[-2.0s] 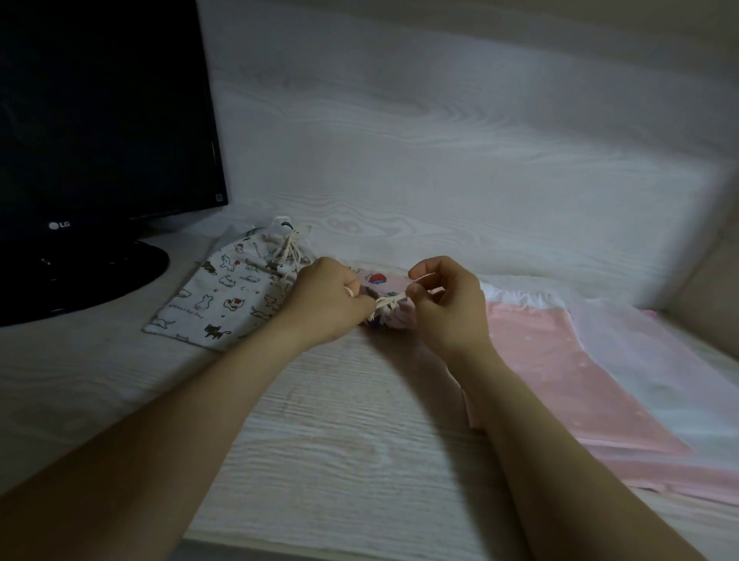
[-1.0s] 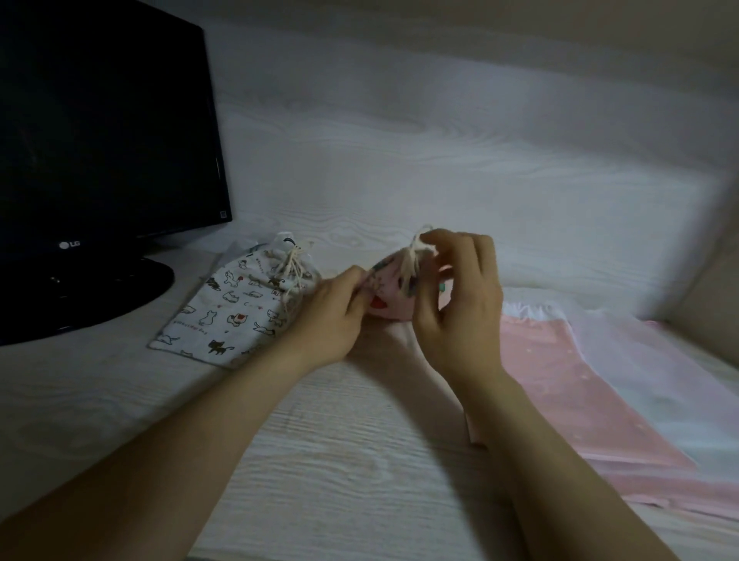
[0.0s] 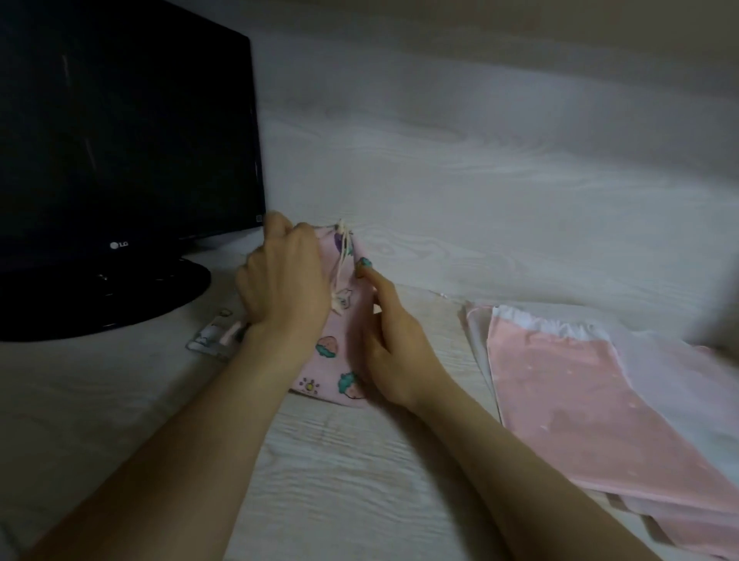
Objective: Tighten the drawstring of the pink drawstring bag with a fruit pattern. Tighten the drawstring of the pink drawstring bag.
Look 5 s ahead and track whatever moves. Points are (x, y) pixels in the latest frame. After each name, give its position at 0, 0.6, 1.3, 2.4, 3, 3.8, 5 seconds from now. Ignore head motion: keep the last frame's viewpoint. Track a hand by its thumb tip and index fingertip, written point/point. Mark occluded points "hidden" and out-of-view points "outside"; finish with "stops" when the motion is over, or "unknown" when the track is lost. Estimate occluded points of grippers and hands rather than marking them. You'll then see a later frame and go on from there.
pink fruit-pattern drawstring bag: (336, 324) (254, 323) (296, 331) stops
plain pink drawstring bag: (589, 411) (589, 411) (599, 411) (439, 313) (436, 314) (421, 314) (427, 317)
left hand: (293, 256)/(301, 251) (347, 324)/(301, 270) (429, 367)/(431, 360) (370, 314)/(394, 272) (400, 293)/(417, 286) (371, 280)/(364, 292) (334, 270)/(331, 256)
right hand: (372, 323)/(364, 271) (367, 343)/(356, 342) (493, 359)/(488, 333) (496, 304)/(477, 290) (492, 301)/(491, 291) (487, 306)/(472, 308) (518, 322)/(517, 307)

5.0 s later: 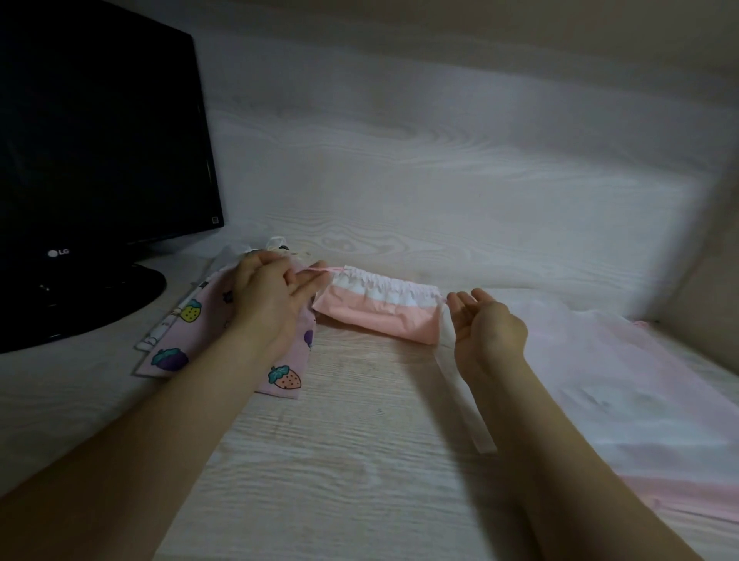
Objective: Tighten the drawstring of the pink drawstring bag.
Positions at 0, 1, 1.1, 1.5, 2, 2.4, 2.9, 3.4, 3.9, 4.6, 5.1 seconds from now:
plain pink drawstring bag: (378, 308) (373, 312) (375, 313) (375, 312) (372, 313) (375, 314) (374, 314) (390, 324) (393, 327) (395, 331) (400, 335)
left hand: (289, 267)/(284, 254) (308, 289)/(310, 304) (304, 291)/(303, 311) (302, 291)/(286, 307) (309, 287)/(301, 299) (305, 296)/(316, 296) (321, 278)/(326, 281) (377, 315)/(373, 266) (382, 332)/(372, 261) (373, 322)/(391, 265) (385, 319)/(391, 307)
right hand: (469, 308)/(469, 294) (456, 311)/(438, 290) (456, 321)/(443, 300) (478, 326)/(471, 310) (446, 311)/(435, 302) (451, 319)/(448, 317) (433, 319)/(424, 306) (430, 325)/(430, 336) (430, 300)/(420, 288) (410, 277)/(393, 292) (419, 288)/(411, 290)

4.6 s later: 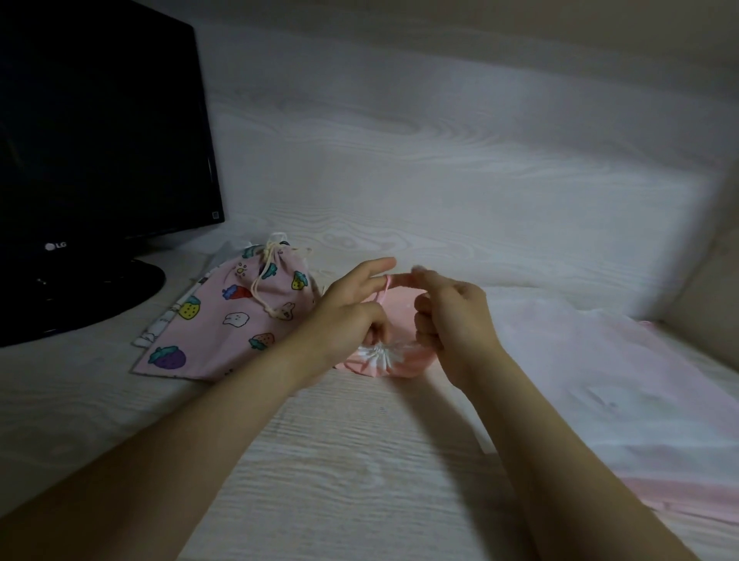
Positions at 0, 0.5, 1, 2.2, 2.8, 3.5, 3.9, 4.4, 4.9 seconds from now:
plain pink drawstring bag: (398, 329) (403, 333) (410, 333) (378, 349) (374, 345) (386, 327) (381, 320) (371, 318) (384, 317)
left hand: (375, 319)/(394, 261) (388, 316)/(394, 303) (384, 315)/(395, 327) (384, 299)/(388, 322) (368, 308)/(375, 319) (362, 312)/(384, 306) (368, 287)/(355, 312) (342, 251)/(326, 274) (376, 335)/(366, 330)
right hand: (414, 273)/(396, 288) (423, 285)/(414, 287) (457, 270)/(439, 294) (370, 313)/(382, 284) (373, 314)/(372, 303) (391, 304)/(385, 320) (401, 296)/(397, 312) (405, 303)/(394, 320) (395, 309)/(403, 320)

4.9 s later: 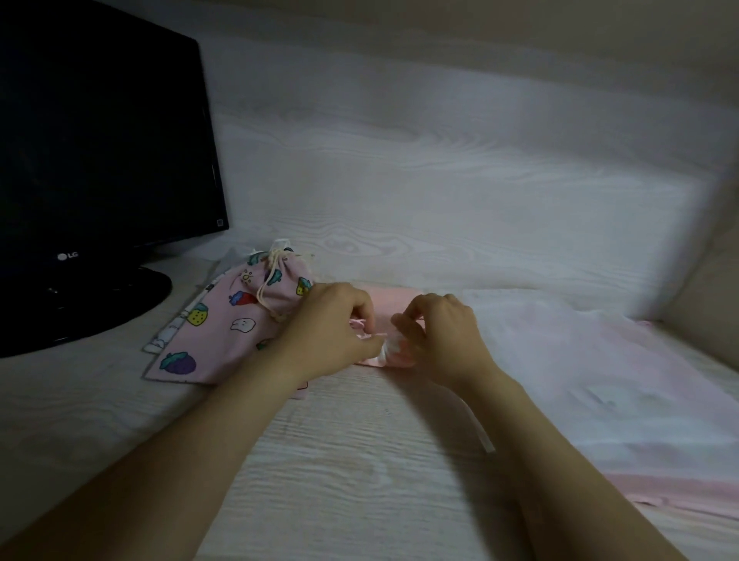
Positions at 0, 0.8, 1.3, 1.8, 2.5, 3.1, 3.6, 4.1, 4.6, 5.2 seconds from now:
plain pink drawstring bag: (387, 322) (503, 364) (500, 365) (497, 367) (479, 362) (421, 376) (420, 382) (420, 379) (430, 377) (427, 377)
left hand: (380, 339)/(370, 334) (370, 326)/(361, 342) (367, 312)/(358, 335) (362, 312)/(337, 336) (383, 294)/(371, 317) (369, 297)/(380, 317) (376, 311)/(381, 318) (376, 323)/(384, 335) (387, 336)/(391, 349) (383, 332)/(386, 352)
right hand: (397, 313)/(406, 324) (405, 320)/(404, 337) (402, 306)/(403, 332) (410, 325)/(432, 340) (396, 339)/(417, 348) (385, 303)/(373, 314) (396, 306)/(393, 318) (407, 315)/(399, 319) (413, 308)/(400, 301) (424, 299)/(401, 288)

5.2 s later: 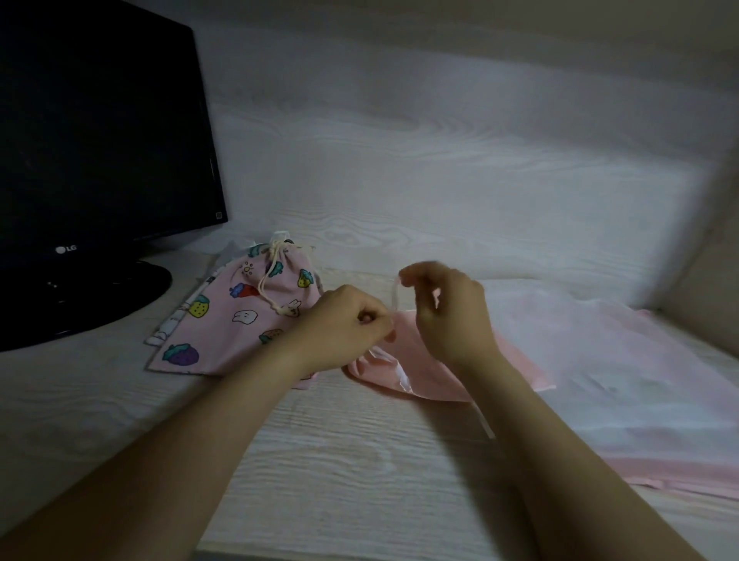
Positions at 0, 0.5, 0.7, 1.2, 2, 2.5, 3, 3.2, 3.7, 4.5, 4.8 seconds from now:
plain pink drawstring bag: (430, 365) (432, 367) (431, 371) (427, 371) (434, 365) (432, 355) (438, 358) (433, 362) (435, 367) (422, 323) (393, 284)
left hand: (386, 322)/(388, 342) (374, 306)/(382, 328) (377, 302)/(384, 324) (376, 307)/(383, 323) (367, 316)/(362, 302) (385, 307)/(387, 301) (347, 245)/(355, 260) (341, 239)/(329, 268) (350, 268)/(331, 293) (379, 281)/(369, 284) (384, 304)/(344, 231)
right hand: (426, 289)/(402, 277) (388, 304)/(381, 306) (401, 303)/(389, 309) (378, 319)/(376, 314) (389, 313)/(379, 314) (397, 314)/(387, 319) (409, 310)/(396, 309) (390, 319)/(384, 317) (409, 313)/(402, 315) (404, 273)/(413, 268) (417, 292)/(398, 263)

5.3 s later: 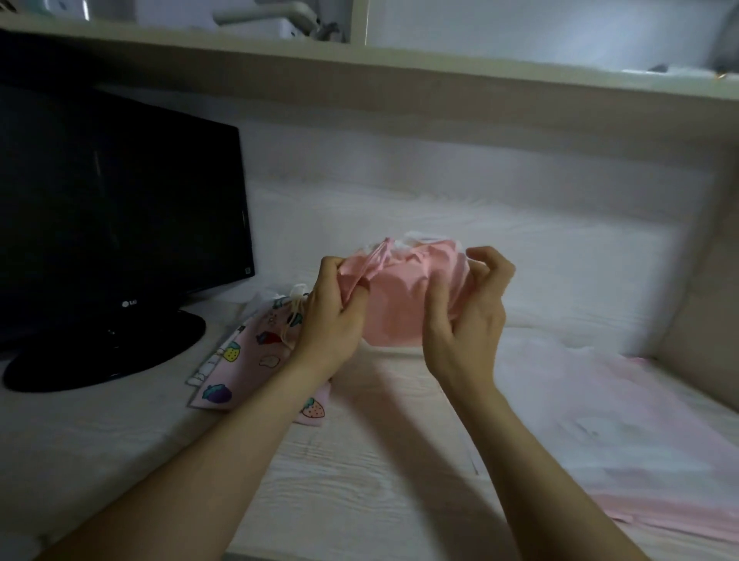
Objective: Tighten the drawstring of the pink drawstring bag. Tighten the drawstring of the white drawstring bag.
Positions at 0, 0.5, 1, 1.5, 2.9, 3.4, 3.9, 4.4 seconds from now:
plain pink drawstring bag: (401, 294) (328, 323) (288, 356) (257, 354) (269, 351) stops
translucent white drawstring bag: (583, 407) (583, 407) (583, 407) (583, 407) (416, 315) (439, 326) (433, 315) (437, 334)
left hand: (363, 277)/(358, 274) (292, 247)/(286, 225) (306, 351)/(305, 307) (315, 341)/(311, 298) (391, 321)/(407, 301) (408, 322)/(414, 317) (415, 338)/(419, 333) (385, 349)/(394, 320)
right hand: (442, 268)/(470, 253) (393, 298)/(379, 288) (301, 352)/(320, 340) (363, 360)/(358, 346) (438, 340)/(434, 317) (487, 338)/(487, 332) (420, 317)/(446, 290) (487, 320)/(479, 318)

